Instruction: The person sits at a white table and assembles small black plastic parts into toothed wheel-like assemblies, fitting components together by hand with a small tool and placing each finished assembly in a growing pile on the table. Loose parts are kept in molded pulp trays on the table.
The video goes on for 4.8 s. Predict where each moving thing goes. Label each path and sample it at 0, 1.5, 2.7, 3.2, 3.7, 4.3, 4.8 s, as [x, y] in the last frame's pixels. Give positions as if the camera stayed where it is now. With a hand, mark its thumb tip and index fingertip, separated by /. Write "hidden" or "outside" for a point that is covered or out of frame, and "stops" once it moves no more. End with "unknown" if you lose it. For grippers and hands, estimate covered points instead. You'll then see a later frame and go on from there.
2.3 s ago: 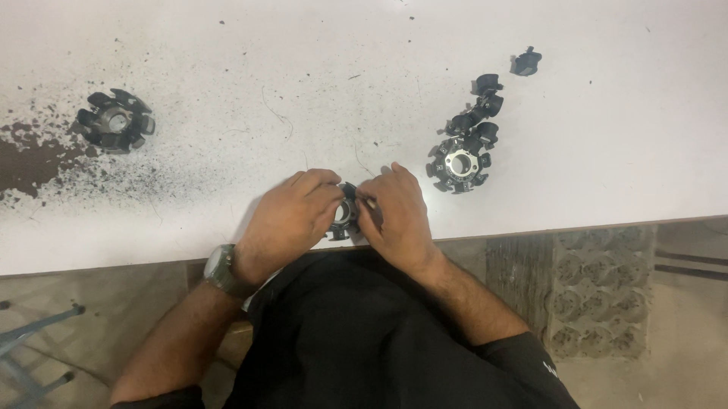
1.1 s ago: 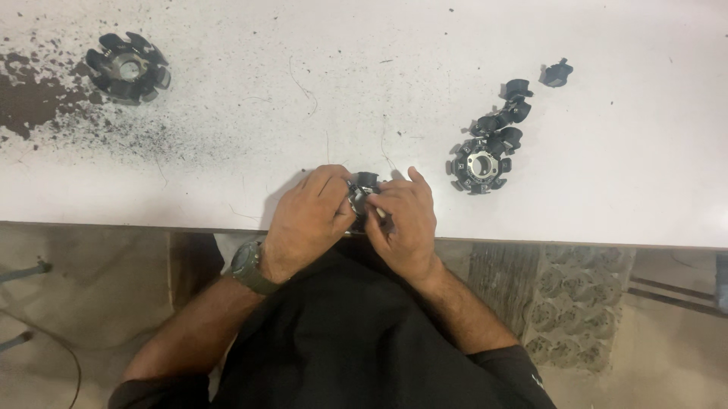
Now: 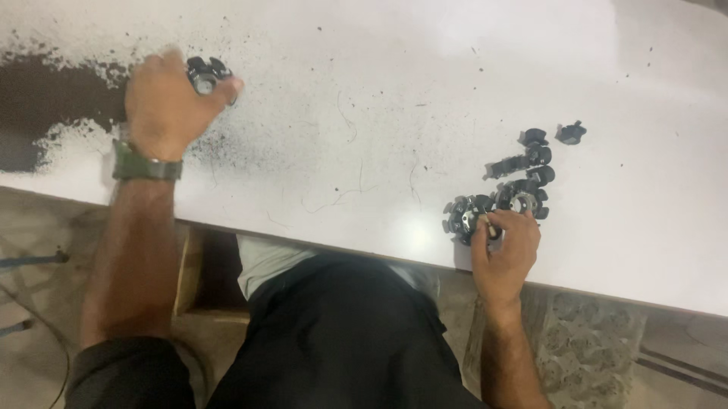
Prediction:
black toothed wheel with metal hub: [470, 219] [516, 201] stops
black toothed wheel with metal hub: [522, 201] [574, 192] stops
black toothed wheel with metal hub: [206, 82] [371, 221] [376, 226] [376, 224] [376, 225] stops
small blade tool with pale handle: [489, 226] [403, 212] [398, 240] [401, 240] [412, 236] [405, 229] [395, 236]
left hand: [241, 90]/[175, 61] [351, 238]/[347, 221] [379, 228]/[377, 220] [377, 227]/[372, 221] [373, 221]/[369, 201] [365, 228]/[371, 214] [365, 220]/[368, 208]
right hand: [482, 222]/[492, 217] [399, 217]/[407, 209] [392, 238]/[397, 230] [394, 238]/[398, 229] [404, 234]/[411, 226] [396, 228]/[401, 219] [386, 236]/[390, 226]

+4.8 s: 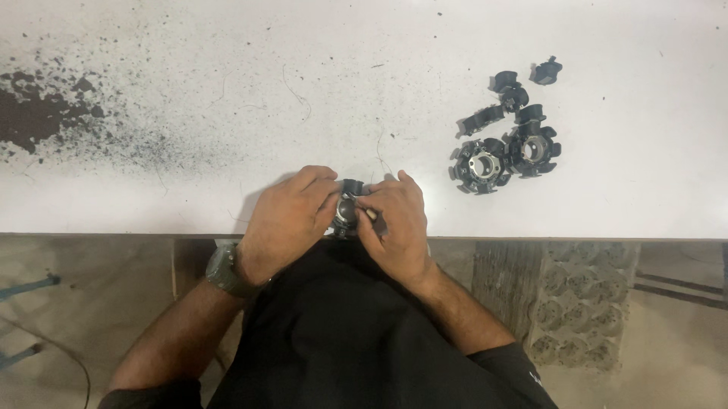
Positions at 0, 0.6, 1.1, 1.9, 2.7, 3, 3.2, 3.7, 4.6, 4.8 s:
black toothed wheel with metal hub: [347, 209] [350, 210] [350, 210] [468, 155] stops
black toothed wheel with metal hub: hidden hidden hidden outside [244, 150] [268, 162] [283, 170] [318, 188] [362, 202] [360, 203]
small blade tool with pale handle: [369, 211] [371, 216] [363, 210] [489, 157] [437, 192] [437, 192] [416, 202] [420, 198] [400, 191] [397, 194]
left hand: [335, 200]/[336, 186] [336, 207]/[336, 193] [338, 213]/[335, 196] outside [262, 183]/[238, 92] [323, 183]/[322, 134] [349, 167]/[345, 128] [303, 221]/[349, 163] [342, 197]/[330, 202] [315, 222]/[305, 209]
right hand: [360, 213]/[362, 203] [361, 214]/[365, 206] [357, 214]/[358, 206] [482, 158]/[492, 152] [434, 193]/[443, 184] [434, 194]/[445, 186] [416, 206]/[424, 198] [420, 202]/[428, 193] [394, 193]/[401, 183] [390, 197]/[397, 188]

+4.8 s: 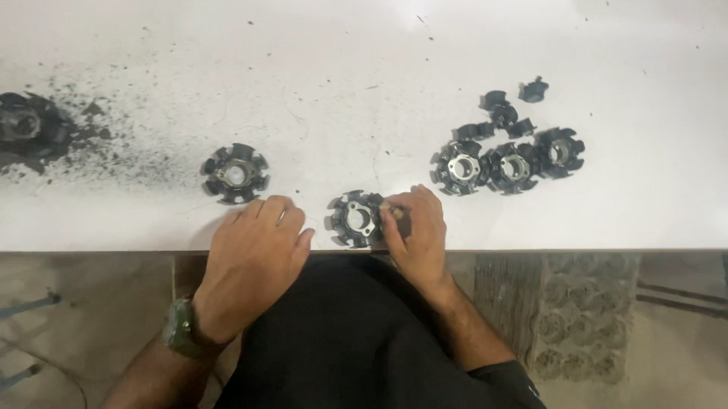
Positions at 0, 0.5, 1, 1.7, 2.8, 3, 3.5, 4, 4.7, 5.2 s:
small blade tool with pale handle: [392, 209] [388, 206] [387, 208] [391, 234] [385, 237] [382, 234] [386, 227] [383, 223] [379, 218] [377, 230]
left hand: [312, 237]/[303, 224] [370, 231]/[363, 211] [322, 221]/[313, 210] [363, 227]/[361, 215] [358, 226]/[356, 220] [358, 223]/[358, 219] [354, 224]/[345, 203] [349, 219]/[345, 204] [349, 221]/[352, 209] [346, 219]/[346, 209]
right hand: [386, 212]/[393, 203] [382, 211]/[391, 199] [381, 210]/[389, 200] [384, 233]/[386, 222] [378, 234]/[379, 226] [380, 232]/[377, 225] [379, 224]/[383, 215] [375, 221]/[380, 211] [375, 218]/[378, 209] [368, 230]/[371, 220]

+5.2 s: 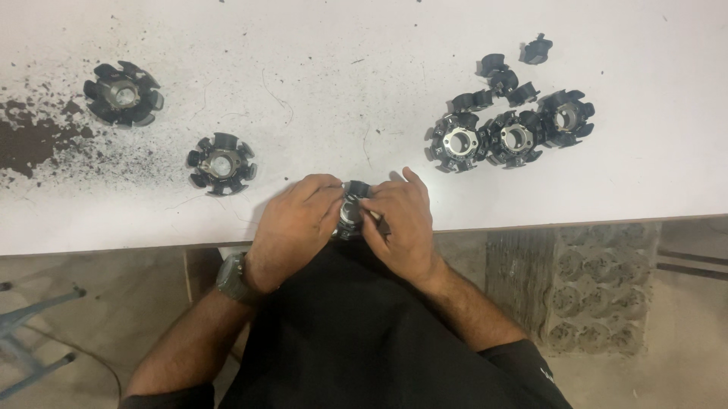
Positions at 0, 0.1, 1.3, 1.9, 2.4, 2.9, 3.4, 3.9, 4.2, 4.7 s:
black toothed wheel with metal hub: [350, 210] [349, 210] [388, 42] stops
black toothed wheel with metal hub: [222, 164] [222, 164] [307, 206] [323, 212] [325, 211] [327, 212] stops
small blade tool with pale handle: [372, 212] [374, 213] [375, 197] [354, 223] [352, 222] [352, 222] [357, 214] [352, 210] [349, 223] [348, 224]
left hand: [339, 203]/[338, 192] [336, 203]/[337, 193] [327, 235]/[305, 162] [323, 214]/[319, 203] [331, 215]/[326, 204] [328, 214]/[323, 207] [318, 207]/[314, 190] [319, 206]/[318, 194] [312, 204]/[311, 196] [310, 212]/[305, 205]
right hand: [364, 213]/[365, 202] [365, 213]/[366, 203] [375, 202]/[379, 191] [345, 221]/[344, 212] [347, 219]/[347, 211] [347, 219]/[343, 214] [349, 208]/[351, 202] [346, 211]/[344, 201] [341, 220]/[339, 211] [340, 220]/[337, 212]

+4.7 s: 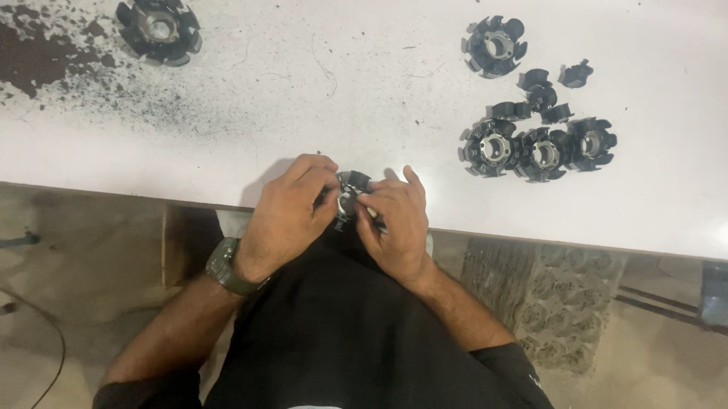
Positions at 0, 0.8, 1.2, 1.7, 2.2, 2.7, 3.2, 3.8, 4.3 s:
black toothed wheel with metal hub: [348, 200] [486, 84] stops
black toothed wheel with metal hub: [159, 28] [180, 34] [339, 156] [353, 173] [352, 175] [351, 177] stops
small blade tool with pale handle: [370, 210] [440, 162] [426, 180] [386, 191] [379, 191] [378, 188] [377, 192] [388, 190] [384, 185]
left hand: [336, 192]/[333, 183] [207, 66]/outside [351, 192]/[340, 99] [354, 182]/[350, 164] [353, 180]/[350, 169] [358, 181]/[354, 171] [349, 177]/[347, 172] [345, 173]/[343, 148] [340, 174]/[345, 162]
right hand: [360, 205]/[363, 197] [442, 168]/[452, 160] [423, 185]/[434, 177] [379, 189]/[385, 179] [374, 189]/[378, 176] [374, 186]/[375, 175] [371, 188]/[374, 178] [379, 184]/[386, 176] [377, 184]/[381, 174]

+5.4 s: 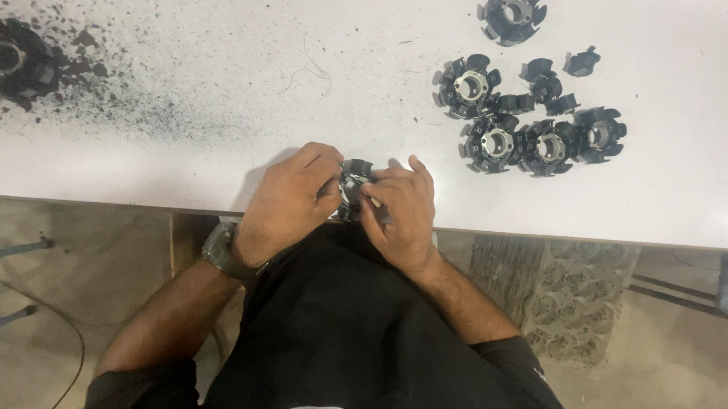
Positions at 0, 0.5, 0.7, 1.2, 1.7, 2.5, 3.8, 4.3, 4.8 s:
black toothed wheel with metal hub: [351, 190] [358, 181] [418, 114] stops
black toothed wheel with metal hub: [16, 60] [16, 60] [16, 60] [157, 97] [345, 188] [349, 190] [353, 194] [350, 194] [348, 198]
small blade tool with pale handle: [372, 200] [425, 150] [448, 127] [433, 173] [393, 193] [386, 198] [380, 212] [385, 207] [384, 202]
left hand: [335, 183]/[336, 172] [324, 198]/[323, 193] [194, 192]/[197, 162] [211, 122]/[118, 39] [366, 210]/[353, 148] [348, 200]/[351, 177] [349, 194]/[347, 188] [348, 190]/[340, 175] [339, 193]/[340, 178]
right hand: [364, 195]/[366, 186] [377, 175]/[374, 170] [435, 127]/[445, 121] [426, 172]/[434, 163] [390, 196]/[399, 186] [374, 196]/[381, 182] [371, 207]/[377, 200] [378, 203]/[382, 194] [375, 197]/[381, 190]

